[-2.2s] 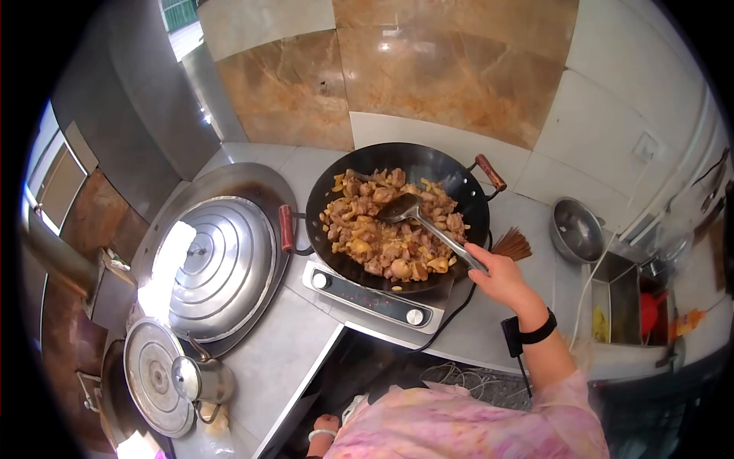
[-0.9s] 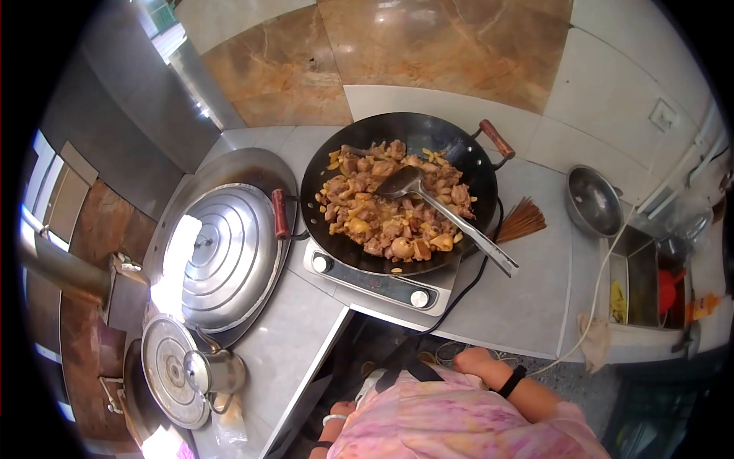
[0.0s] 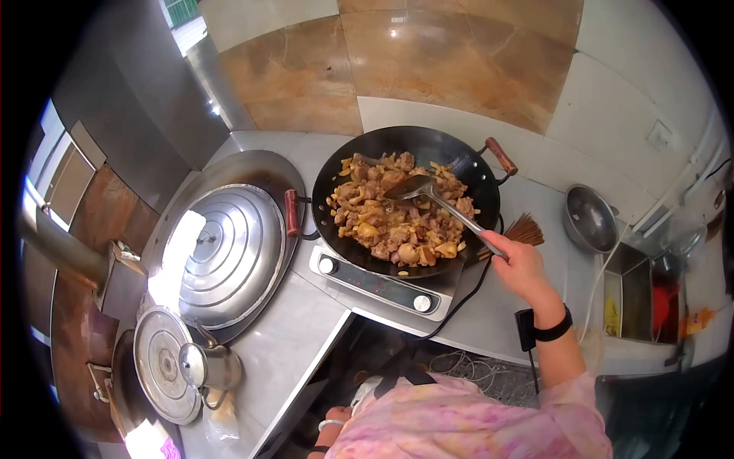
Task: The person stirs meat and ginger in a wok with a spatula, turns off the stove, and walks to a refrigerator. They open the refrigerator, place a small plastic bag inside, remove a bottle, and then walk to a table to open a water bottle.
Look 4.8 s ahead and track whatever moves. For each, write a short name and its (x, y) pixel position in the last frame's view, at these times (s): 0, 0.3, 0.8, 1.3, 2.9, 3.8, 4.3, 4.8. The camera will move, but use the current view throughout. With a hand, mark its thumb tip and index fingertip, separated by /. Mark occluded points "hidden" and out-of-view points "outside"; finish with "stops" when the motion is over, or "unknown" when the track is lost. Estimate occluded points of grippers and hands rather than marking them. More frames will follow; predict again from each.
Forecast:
metal spatula: (440, 202) (419, 230) (418, 219) (425, 224) (475, 212) hidden hidden hidden
left hand: (349, 404)/(348, 409) (348, 405)/(348, 410) (345, 407)/(344, 410) (345, 408)/(344, 411) (350, 383)/(347, 386) unknown
right hand: (497, 256)/(486, 231) (496, 278)/(482, 263) (481, 272)/(465, 250) (486, 276)/(471, 257) (488, 286)/(491, 268) unknown

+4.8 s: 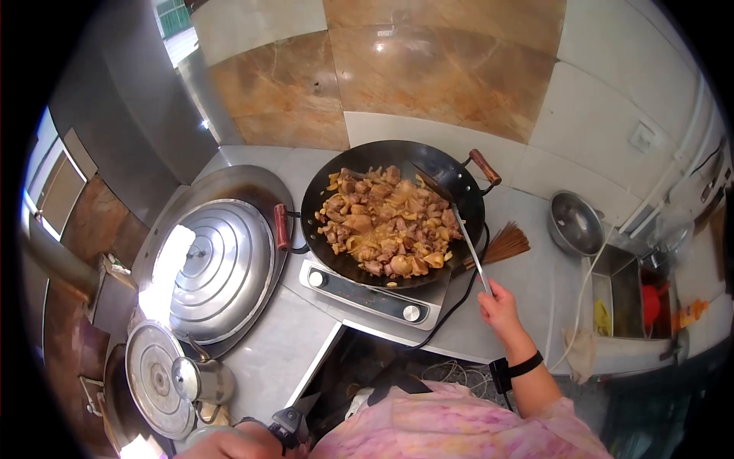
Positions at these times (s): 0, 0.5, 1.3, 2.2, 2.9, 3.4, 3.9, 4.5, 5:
metal spatula: hidden (461, 222) (461, 221) (459, 221) (458, 219) (453, 217) (465, 212) (446, 246) (414, 212)

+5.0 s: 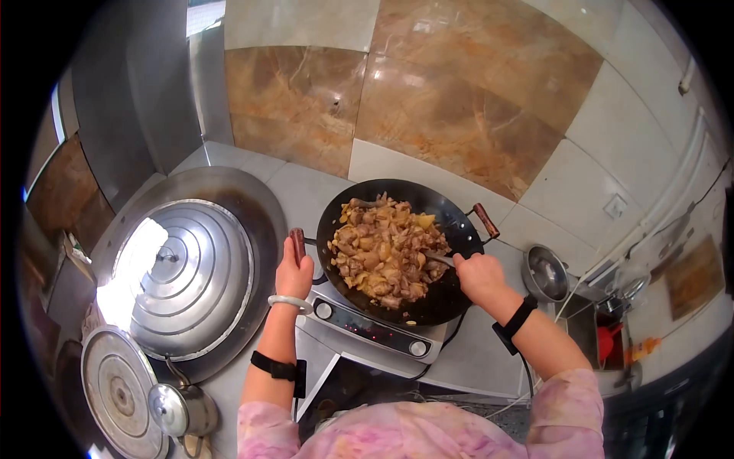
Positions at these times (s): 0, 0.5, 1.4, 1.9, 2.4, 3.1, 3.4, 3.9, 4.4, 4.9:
metal spatula: (438, 258) (442, 244) (435, 248) (441, 241) (489, 289) (428, 245) (427, 241) (493, 272) (417, 285) (432, 266)
right hand: (463, 272)/(464, 266) (513, 269)/(499, 248) (468, 263)/(468, 257) (511, 268)/(499, 249) (551, 263)/(543, 256) (466, 267)/(465, 256) (492, 270)/(487, 252) (549, 269)/(550, 261) (447, 304)/(435, 289) (480, 300)/(472, 287)

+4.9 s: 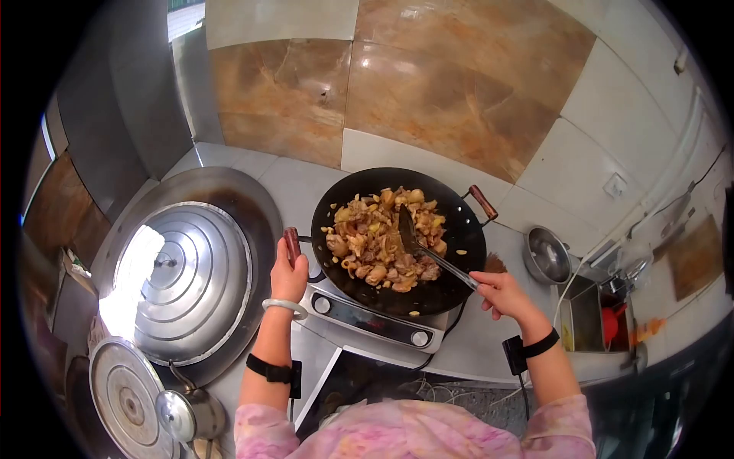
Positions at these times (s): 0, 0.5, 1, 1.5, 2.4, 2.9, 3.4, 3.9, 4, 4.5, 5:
metal spatula: (430, 254) (480, 251) (443, 243) (440, 254) (460, 245) (461, 251) (447, 261) (453, 272) (459, 259) (456, 258) (463, 240)
left hand: (301, 253)/(288, 234) (297, 245)/(284, 227) (295, 243)/(283, 225) (295, 242)/(282, 225) (343, 413)/(340, 414) (324, 430)/(320, 431) (323, 433)/(320, 435) (323, 437)/(319, 438) (325, 436)/(320, 436) (328, 435)/(324, 436) (330, 441)/(327, 443)
right hand: (481, 286)/(473, 273) (527, 296)/(519, 282) (476, 293)/(466, 274) (474, 298)/(462, 278) (500, 291)/(489, 273) (498, 290)/(486, 272) (491, 303)/(479, 288) (503, 304)/(491, 288) (498, 297)/(488, 280) (488, 291)/(475, 275) (477, 273)/(466, 259)

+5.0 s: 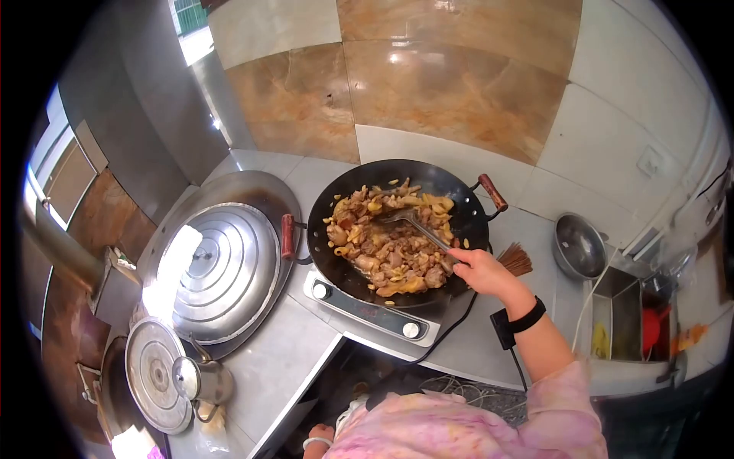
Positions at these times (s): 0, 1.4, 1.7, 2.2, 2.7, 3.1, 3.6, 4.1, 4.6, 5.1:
metal spatula: (420, 227) (423, 260) (396, 395) hidden hidden hidden hidden hidden hidden hidden
small clear plastic bag of ginger: (212, 430) (212, 430) (212, 430) (212, 430) outside hidden hidden hidden hidden hidden
left hand: (329, 424)/(328, 426) (338, 449)/(339, 448) outside outside outside unknown
right hand: (461, 264)/(453, 250) (486, 288)/(482, 265) (323, 440)/(312, 432) outside outside unknown

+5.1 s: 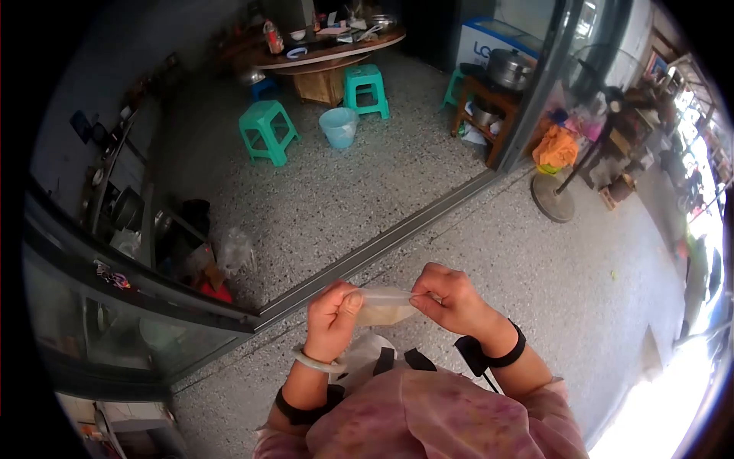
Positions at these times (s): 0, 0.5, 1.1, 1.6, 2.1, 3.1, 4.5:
small clear plastic bag of ginger: (384, 306) (385, 108) (396, 49) (412, 31) (428, 20) (429, 10) (425, 13)
left hand: (361, 291)/(361, 297) (370, 84)/(371, 90) (391, 38)/(391, 41) (410, 23)/(411, 24) (426, 13)/(427, 14) (425, 5)/(426, 6) outside
right hand: (417, 298)/(419, 293) (410, 97)/(413, 95) (402, 39)/(403, 37) (414, 23)/(415, 22) (431, 15)/(432, 14) (432, 7)/(432, 6) (426, 9)/(427, 10)

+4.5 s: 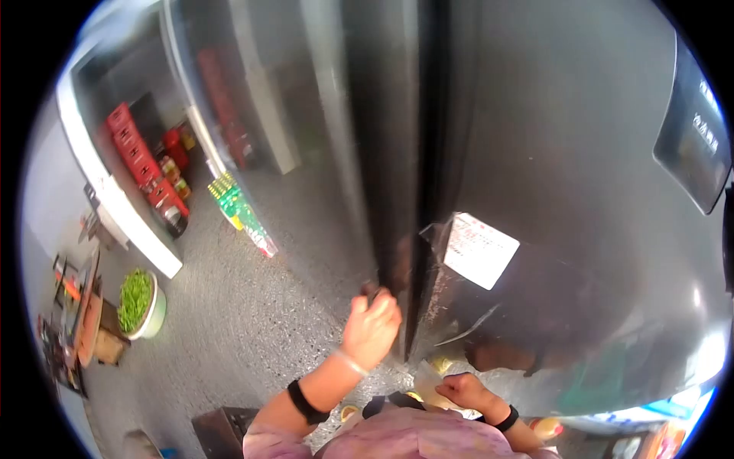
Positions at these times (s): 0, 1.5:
small clear plastic bag of ginger: (429, 384) (385, 349)
dark refrigerator door: (315, 184) (214, 263)
left hand: (391, 321)/(385, 314) (233, 349)/(212, 335)
right hand: (437, 387)/(445, 388) (391, 341)/(392, 343)

